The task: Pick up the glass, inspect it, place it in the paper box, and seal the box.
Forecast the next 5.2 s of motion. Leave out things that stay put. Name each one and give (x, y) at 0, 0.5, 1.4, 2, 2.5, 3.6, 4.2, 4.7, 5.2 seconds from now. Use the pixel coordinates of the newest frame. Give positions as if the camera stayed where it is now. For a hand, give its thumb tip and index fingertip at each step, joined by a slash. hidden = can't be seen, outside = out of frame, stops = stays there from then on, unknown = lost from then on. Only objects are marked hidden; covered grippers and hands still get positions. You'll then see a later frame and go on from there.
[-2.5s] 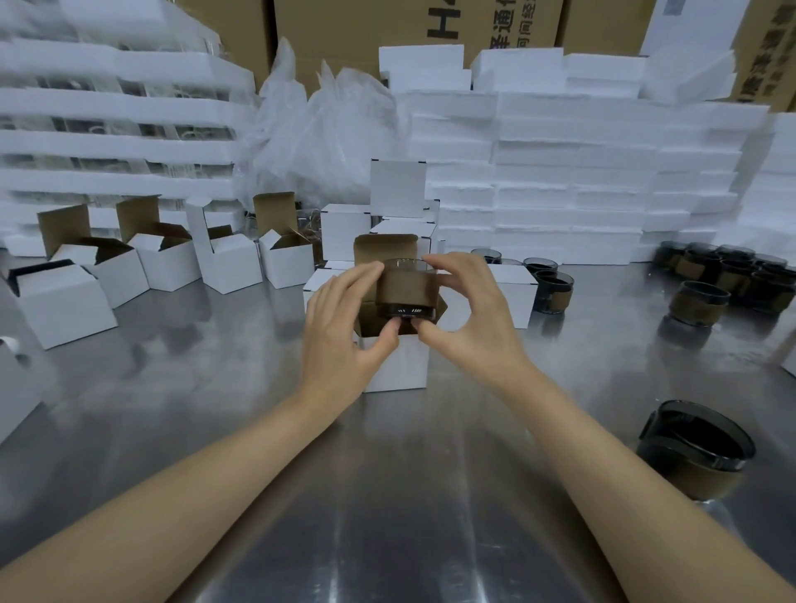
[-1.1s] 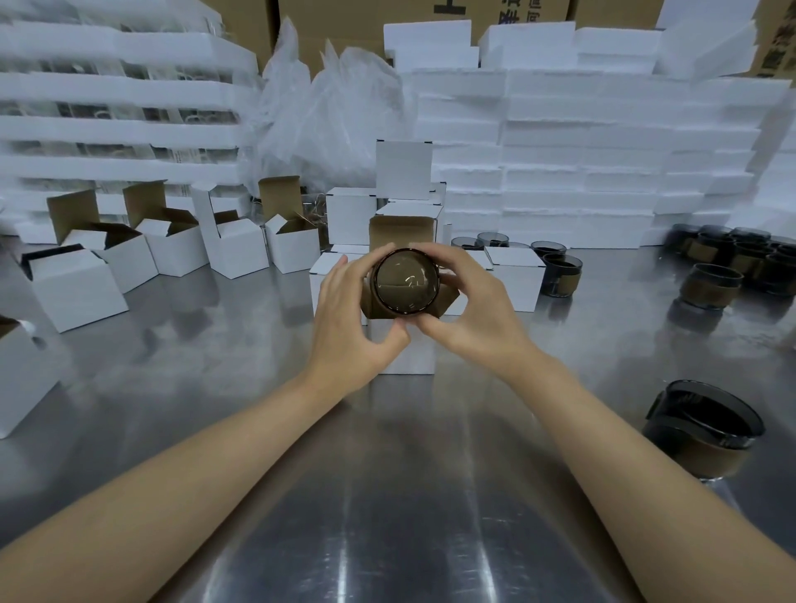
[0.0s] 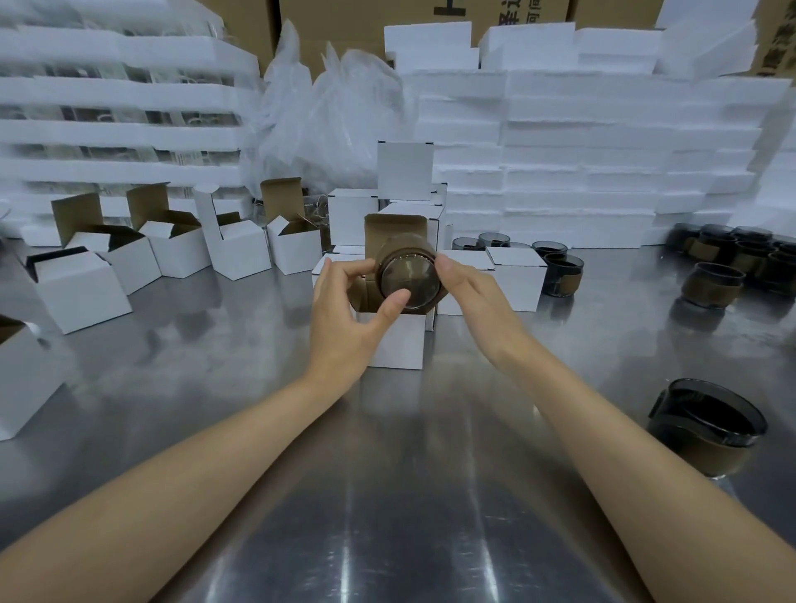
smoky glass cup with brown sleeve: (408, 279) (403, 277) (399, 306) hidden hidden hidden hidden hidden hidden
small white paper box: (397, 334) (398, 334) (397, 335) (408, 340) (403, 336) (414, 340) (264, 322) (302, 269) (302, 269)
left hand: (405, 287)/(377, 265) (400, 292)/(379, 255) (368, 288)/(380, 283) (385, 298)/(386, 271) (368, 267)/(389, 284) (422, 352)/(405, 295) (254, 342)/(269, 289) (272, 315)/(254, 255) (242, 275)/(248, 260)
right hand: (432, 255)/(401, 270) (423, 261)/(401, 254) (421, 302)/(403, 290) (418, 300)/(426, 263) (421, 297)/(413, 286) (450, 292)/(431, 291) (437, 316)/(418, 318) (424, 327)/(408, 332) (415, 338)/(402, 343)

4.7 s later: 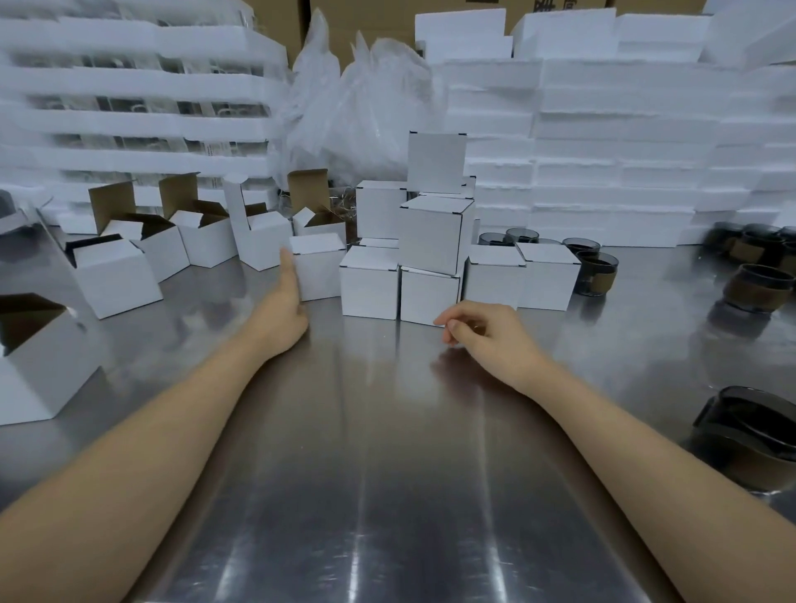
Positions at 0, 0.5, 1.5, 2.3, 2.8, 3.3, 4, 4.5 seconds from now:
small white paper box: (320, 225) (320, 225) (331, 216) (475, 257) (485, 302) (454, 331) (463, 329) (464, 329)
left hand: (299, 307)/(283, 246) (270, 266)/(275, 251) (324, 216)/(321, 221) (425, 294)/(418, 240) (460, 318)/(450, 262) (422, 284)/(423, 292) (419, 290)/(413, 305) (409, 278)/(412, 290)
right hand: (453, 323)/(437, 327) (442, 334)/(429, 338) (441, 334)/(428, 337) (529, 278)/(511, 270) (507, 252)/(482, 276) (481, 274)/(463, 268) (495, 293)/(479, 295) (607, 294)/(607, 269)

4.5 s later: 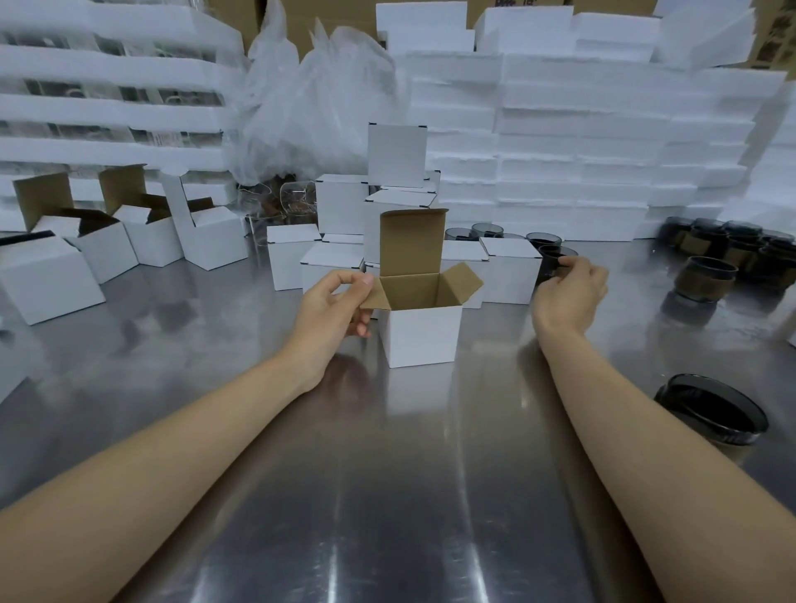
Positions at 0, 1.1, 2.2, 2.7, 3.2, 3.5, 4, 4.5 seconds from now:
smoky glass cup with brown sleeve: (557, 266) (541, 249) (475, 259) (473, 230) (394, 251) (388, 263) (411, 261) (417, 261)
left hand: (369, 274)/(373, 286) (382, 280)/(385, 262) (365, 280)/(381, 281) (390, 289)/(386, 266) (382, 280)/(373, 243) (389, 290)/(387, 257) (398, 291)/(379, 238) (399, 294)/(380, 235)
right hand: (568, 287)/(567, 262) (529, 250)/(560, 247) (500, 241)/(465, 253) (511, 205)/(490, 200) (396, 286)/(412, 213) (386, 292)/(402, 220) (417, 297)/(422, 220) (422, 295)/(429, 244)

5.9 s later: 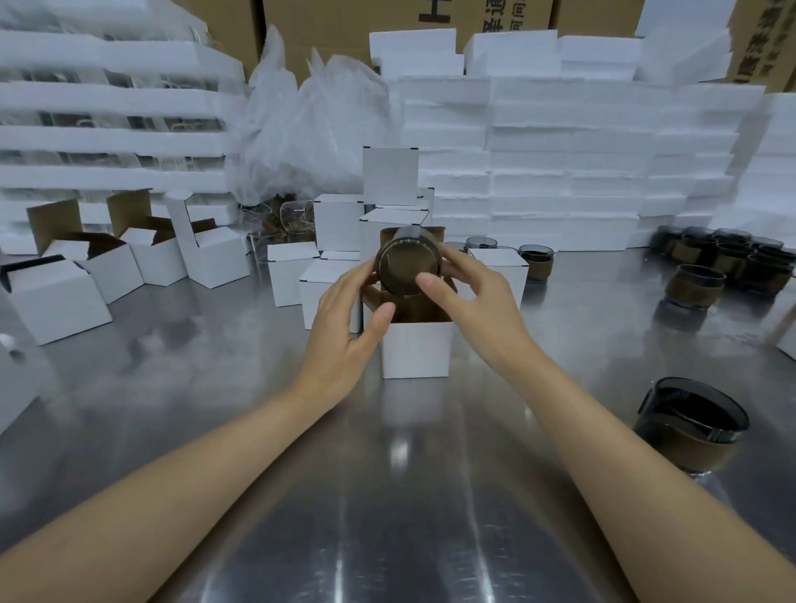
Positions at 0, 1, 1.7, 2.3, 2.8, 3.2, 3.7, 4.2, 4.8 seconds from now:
small white paper box: (415, 341) (415, 341) (426, 339) (417, 342) (420, 340) (421, 339) (410, 339) (409, 338) (489, 245)
smoky glass cup with brown sleeve: (409, 262) (395, 286) (417, 274) (410, 310) hidden hidden hidden hidden hidden
left hand: (392, 298)/(382, 256) (405, 317)/(370, 247) (403, 306)/(399, 287) (409, 324)/(386, 266) (389, 305)/(407, 303) (388, 309)/(405, 308) (392, 306)/(398, 287) (388, 306)/(401, 304) (364, 289)/(386, 288)
right hand: (415, 275)/(424, 240) (396, 298)/(417, 270) (441, 248)/(434, 255) (417, 306)/(414, 312) (436, 298)/(441, 257) (459, 280)/(438, 278) (419, 303)/(408, 288) (421, 310)/(413, 305) (493, 237)/(525, 222)

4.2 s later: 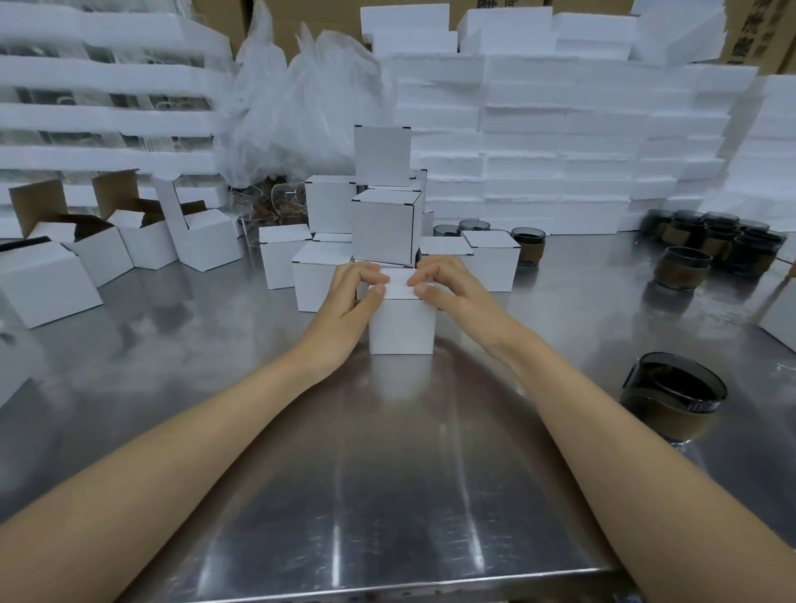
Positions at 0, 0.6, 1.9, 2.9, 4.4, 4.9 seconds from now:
small white paper box: (402, 317) (480, 224) (450, 222) stops
smoky glass cup with brown sleeve: (527, 245) hidden (527, 244) (522, 281) (438, 298) (434, 300)
small white paper box: (46, 282) (46, 282) (46, 282) (46, 282) (84, 282) (139, 291)
left hand: (380, 287)/(393, 284) (357, 269)/(379, 269) (381, 301)/(396, 293) (348, 300)/(368, 298) (131, 303)/(109, 305) (186, 304)/(166, 300)
right hand: (413, 290)/(406, 286) (485, 216)/(516, 201) (543, 246)/(545, 231) (519, 266)/(535, 276) (425, 320)/(444, 290) (428, 327)/(440, 286)

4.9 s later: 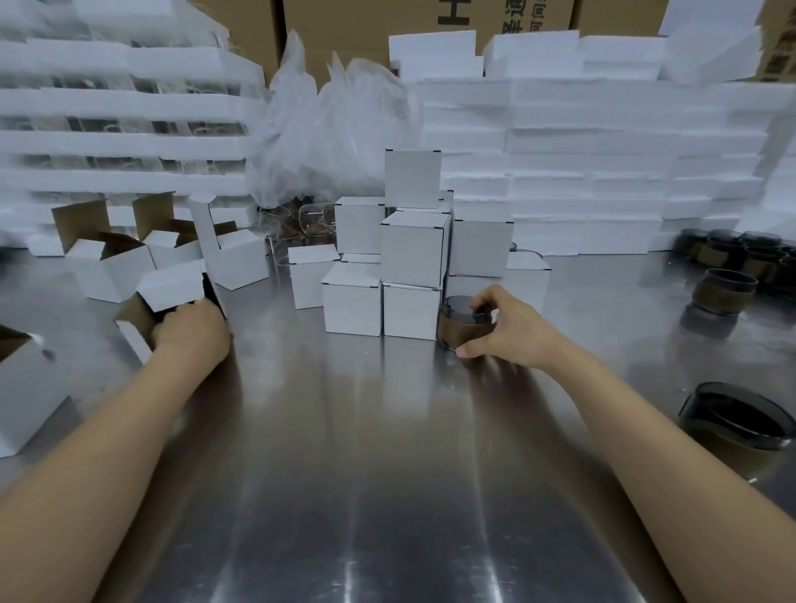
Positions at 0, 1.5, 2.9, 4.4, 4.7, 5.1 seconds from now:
smoky glass cup with brown sleeve: (464, 323) (423, 312) (415, 307) stops
small white paper box: (174, 311) (282, 304) stops
left hand: (217, 324)/(198, 319) (419, 342)/(407, 281) (416, 341)/(390, 286) (406, 312)/(401, 281) (403, 311)/(397, 281) (407, 334)/(394, 270)
right hand: (458, 351)/(470, 308) (426, 354)/(429, 288) (419, 339)/(421, 257) (403, 334)/(406, 313) (403, 327)/(407, 309) (428, 309)/(422, 288)

